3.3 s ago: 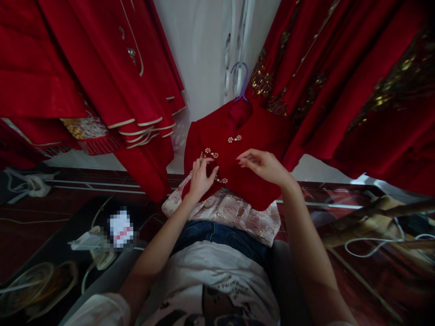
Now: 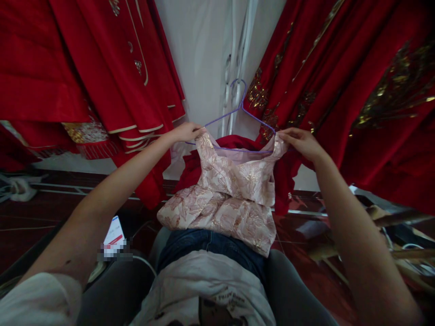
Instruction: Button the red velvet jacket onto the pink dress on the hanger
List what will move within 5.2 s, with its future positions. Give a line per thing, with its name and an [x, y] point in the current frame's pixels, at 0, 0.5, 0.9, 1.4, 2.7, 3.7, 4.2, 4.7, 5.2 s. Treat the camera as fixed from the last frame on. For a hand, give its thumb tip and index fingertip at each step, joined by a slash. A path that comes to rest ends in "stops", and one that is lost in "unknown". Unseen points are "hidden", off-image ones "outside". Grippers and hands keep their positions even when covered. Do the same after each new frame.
red velvet jacket: [237, 143] [237, 143] [237, 143] [237, 143] [237, 143] [237, 143] [237, 143] [237, 143] [194, 173]
left hand: [205, 131]/[202, 137] [192, 147]/[189, 156] [228, 159]/[226, 159] [227, 165]/[226, 165] [225, 165]/[224, 166] [191, 142]/[191, 148] [181, 142]/[184, 146] [200, 123]/[198, 135] [195, 168]/[193, 169]
right hand: [279, 133]/[277, 134] [288, 155]/[286, 154] [280, 156]/[277, 155] [294, 156]/[293, 158] unknown

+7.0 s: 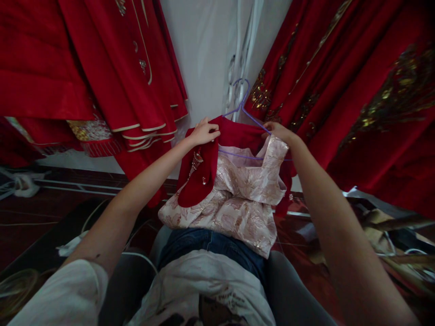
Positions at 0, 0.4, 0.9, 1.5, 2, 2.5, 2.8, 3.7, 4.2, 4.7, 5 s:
red velvet jacket: [214, 149] [226, 138] [229, 141] [232, 156] [236, 158] [235, 160] stops
left hand: [218, 133]/[215, 137] [219, 136]/[216, 137] [222, 138]/[219, 139] [224, 149]/[222, 144] [233, 146]/[230, 148] [231, 154]/[224, 151] [230, 153]/[221, 151] [234, 153]/[232, 150] stops
right hand: [264, 134]/[265, 130] [296, 131]/[292, 123] [294, 142]/[289, 141] [238, 160]/[245, 148] [237, 163]/[240, 151] [240, 162]/[237, 147] [237, 154]/[235, 147] [236, 149]/[237, 152] [237, 149]/[238, 148] [238, 150]/[238, 149] [236, 152]/[239, 149]

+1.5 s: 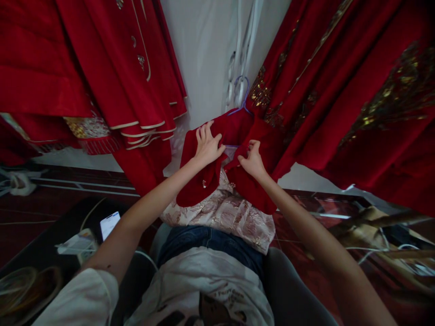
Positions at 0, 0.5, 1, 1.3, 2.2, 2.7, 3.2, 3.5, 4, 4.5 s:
left hand: [224, 147]/[222, 142] [233, 143]/[230, 146] [231, 152]/[224, 149] [230, 151]/[221, 149] [234, 151]/[232, 148] [233, 152]/[232, 149] [235, 151]/[233, 149] [233, 152]/[233, 149] [233, 152]/[235, 149] [229, 154]/[230, 152]
right hand: [239, 157]/[246, 145] [238, 161]/[240, 148] [241, 160]/[237, 145] [238, 152]/[236, 145] [237, 147]/[238, 150] [237, 146]/[238, 146] [238, 148]/[239, 147] [237, 150]/[239, 147] [236, 150]/[239, 147] [232, 156]/[240, 146]

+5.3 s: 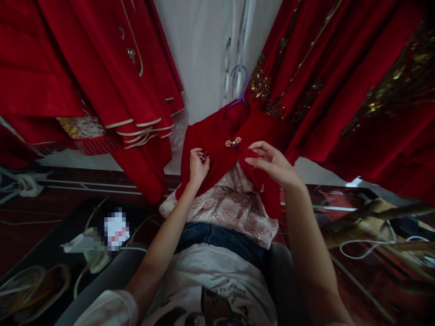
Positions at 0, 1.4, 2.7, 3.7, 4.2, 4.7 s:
left hand: [206, 157]/[202, 151] [207, 156]/[207, 153] [206, 171]/[200, 166] [212, 183]/[212, 175] stops
right hand: [247, 160]/[249, 150] [211, 153]/[210, 150] [227, 167]/[225, 168] [232, 178]/[233, 174] [216, 184]/[217, 175] [215, 183]/[216, 175]

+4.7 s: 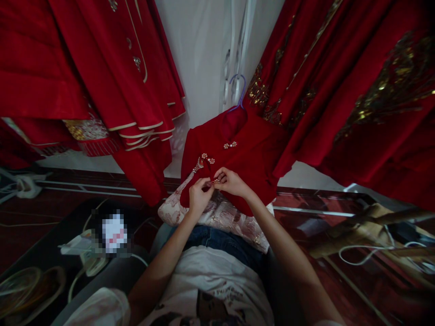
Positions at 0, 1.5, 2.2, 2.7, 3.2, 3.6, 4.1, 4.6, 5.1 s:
left hand: [212, 186]/[212, 180] [208, 182]/[207, 179] [214, 186]/[213, 183] [214, 185]/[214, 185] [210, 163]/[209, 157] [210, 161]/[210, 158] [222, 153]/[222, 149] [234, 146]/[231, 145] [234, 143]/[232, 143]
right hand: [214, 185]/[215, 178] [219, 185]/[216, 183] [226, 181]/[222, 178] [227, 182]/[222, 178] [228, 180]/[224, 177] [229, 179]/[225, 177] [229, 180]/[225, 177] [232, 179]/[228, 176] [231, 175]/[227, 170]

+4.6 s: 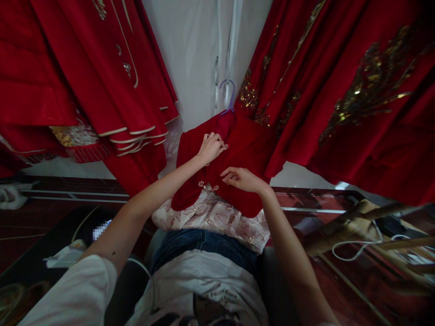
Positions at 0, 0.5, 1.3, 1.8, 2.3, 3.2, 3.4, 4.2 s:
red velvet jacket: [224, 159] [223, 159] [224, 132] [228, 131] [193, 155] stops
pink brocade dress: [213, 216] [213, 216] [213, 216] [220, 195] [220, 195] [219, 199] stops
left hand: [226, 148]/[223, 148] [225, 146]/[224, 146] [211, 137]/[208, 136] unknown
right hand: [224, 181]/[221, 178] [223, 177]/[220, 172] [243, 131]/[255, 124] [260, 124]/[268, 128] unknown

